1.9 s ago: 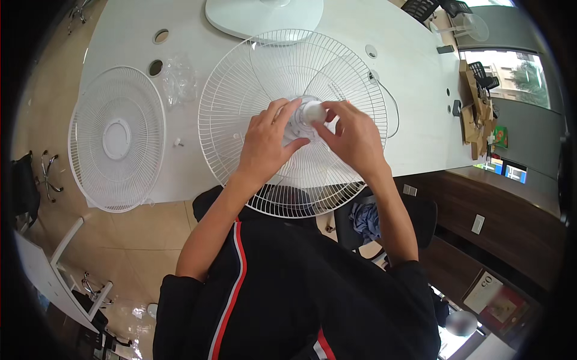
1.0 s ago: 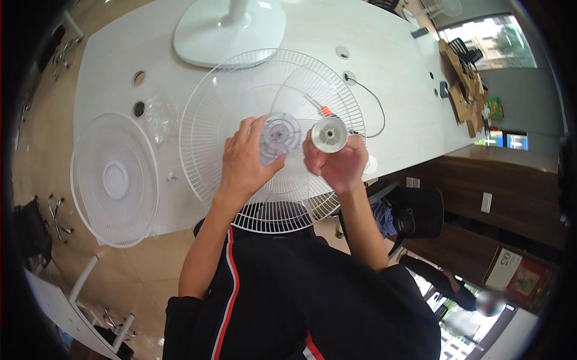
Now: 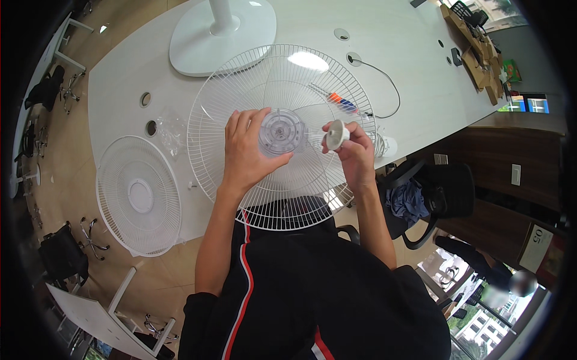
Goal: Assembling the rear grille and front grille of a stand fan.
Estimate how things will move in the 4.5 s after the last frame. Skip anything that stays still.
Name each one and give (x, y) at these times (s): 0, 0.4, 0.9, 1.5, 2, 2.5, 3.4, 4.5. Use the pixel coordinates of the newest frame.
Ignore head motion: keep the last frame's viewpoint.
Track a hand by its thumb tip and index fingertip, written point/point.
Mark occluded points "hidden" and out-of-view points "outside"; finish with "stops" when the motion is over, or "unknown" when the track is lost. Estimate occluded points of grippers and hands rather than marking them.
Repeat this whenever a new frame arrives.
white plastic blade cap nut: (337, 135) (342, 151) (325, 144) (285, 126) (282, 133) (285, 129) stops
clear plastic fan blade: (280, 132) (280, 132) (176, 120) (151, 159) (152, 160) (144, 182) (151, 199) (145, 199)
left hand: (286, 155)/(268, 113) (288, 154)/(268, 112) (198, 135)/(158, 113) (164, 171)/(133, 157) (166, 171)/(133, 156) (157, 181)/(129, 183) (158, 196)/(141, 207) (288, 143)/(279, 122)
right hand: (340, 144)/(335, 134) (352, 156)/(341, 147) (326, 152)/(326, 141) (285, 135)/(287, 116) (282, 142)/(284, 121) (274, 135)/(288, 119) (273, 140)/(285, 116) (281, 150)/(293, 119)

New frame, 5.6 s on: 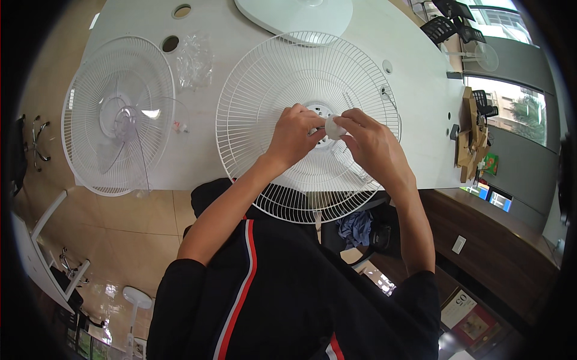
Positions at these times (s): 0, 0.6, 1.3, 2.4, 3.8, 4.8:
white plastic blade cap nut: (334, 127) (336, 127) (335, 127) (334, 130) (338, 134) (340, 141)
right hand: (342, 139)/(341, 124) (337, 131)/(350, 119) (333, 131)/(350, 128) (331, 125)/(357, 134) (331, 141)/(345, 125) (338, 156)/(350, 135)

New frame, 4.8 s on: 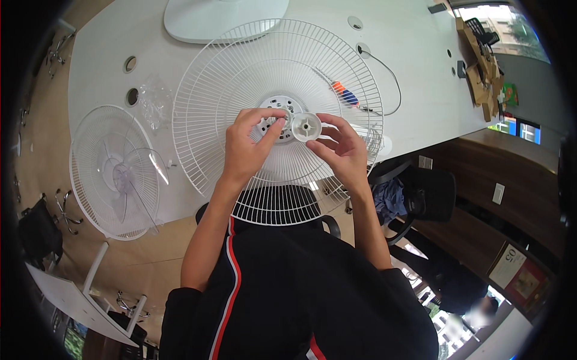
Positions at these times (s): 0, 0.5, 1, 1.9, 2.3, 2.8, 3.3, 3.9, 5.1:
white plastic blade cap nut: (307, 127) (299, 117) (296, 115) (286, 118) (283, 119) (292, 114) stops
left hand: (280, 124)/(282, 114) (283, 125)/(282, 114) (283, 124)/(284, 115) (285, 126)/(283, 111) (288, 125)/(284, 113) (290, 124)/(287, 111) (291, 125)/(289, 113) (291, 125)/(289, 114) (295, 123)/(292, 114)
right hand: (308, 145)/(317, 116) (300, 135)/(309, 106) (296, 132)/(302, 103) (297, 129)/(287, 106) (295, 131)/(280, 115) (287, 128)/(312, 111) (292, 128)/(299, 105) (290, 123)/(300, 106) (290, 124)/(308, 111)

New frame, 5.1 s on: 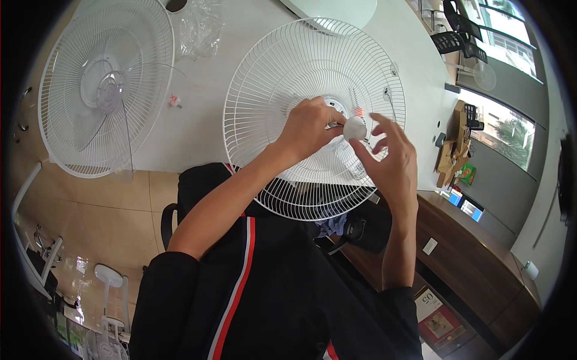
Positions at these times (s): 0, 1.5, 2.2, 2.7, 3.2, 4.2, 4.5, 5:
white plastic blade cap nut: (354, 129) (358, 130) (355, 129) (356, 130) (359, 131) (378, 149) (374, 169) (378, 180)
right hand: (354, 136)/(370, 133) (356, 138)/(364, 124) (354, 129)/(370, 139) (356, 127)/(369, 133) (354, 133)/(365, 125) (385, 161)/(379, 135) (387, 180)/(368, 148) (391, 190)/(364, 159)

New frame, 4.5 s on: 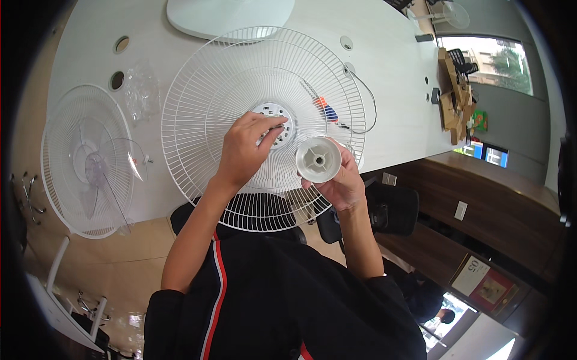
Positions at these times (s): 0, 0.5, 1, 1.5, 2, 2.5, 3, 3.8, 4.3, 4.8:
white plastic blade cap nut: (318, 159) (325, 170) (327, 166) (317, 155) (323, 166) (329, 155) (326, 149) (322, 149) (317, 146) (304, 136)
left hand: (278, 132)/(283, 119) (278, 129)/(279, 121) (277, 130)/(280, 119) (271, 130)/(277, 120) (274, 131)/(277, 121) (272, 131)/(271, 121) (267, 131)/(272, 117) (261, 127)/(262, 116) (264, 129)/(271, 117) (270, 131)/(270, 117)
right hand: (332, 167)/(308, 139) (340, 176)/(306, 153) (343, 171)/(316, 147) (331, 162)/(312, 143) (339, 171)/(309, 152) (346, 163)/(320, 144) (341, 155)/(319, 144) (335, 156)/(318, 146) (330, 153)/(314, 142) (309, 144)/(307, 129)

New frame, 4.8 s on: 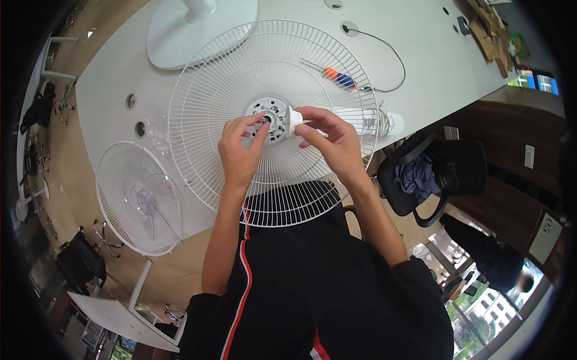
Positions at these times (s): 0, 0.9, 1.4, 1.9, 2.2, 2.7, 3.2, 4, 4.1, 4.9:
white plastic blade cap nut: (293, 121) hidden hidden (264, 122) (267, 119) (269, 120) (272, 117) (264, 118) (271, 115) (264, 119)
left hand: (266, 126)/(262, 114) (248, 116)/(248, 103) (266, 127)/(265, 116) (273, 126)/(268, 113) stops
right hand: (300, 128)/(297, 112) (251, 134)/(252, 117) (260, 114)/(287, 115) (277, 133)/(263, 114) (268, 125)/(279, 111) (269, 128)/(284, 115) (258, 113)/(300, 118) (273, 125)/(266, 106) (274, 125)/(281, 108) (263, 127)/(273, 110)

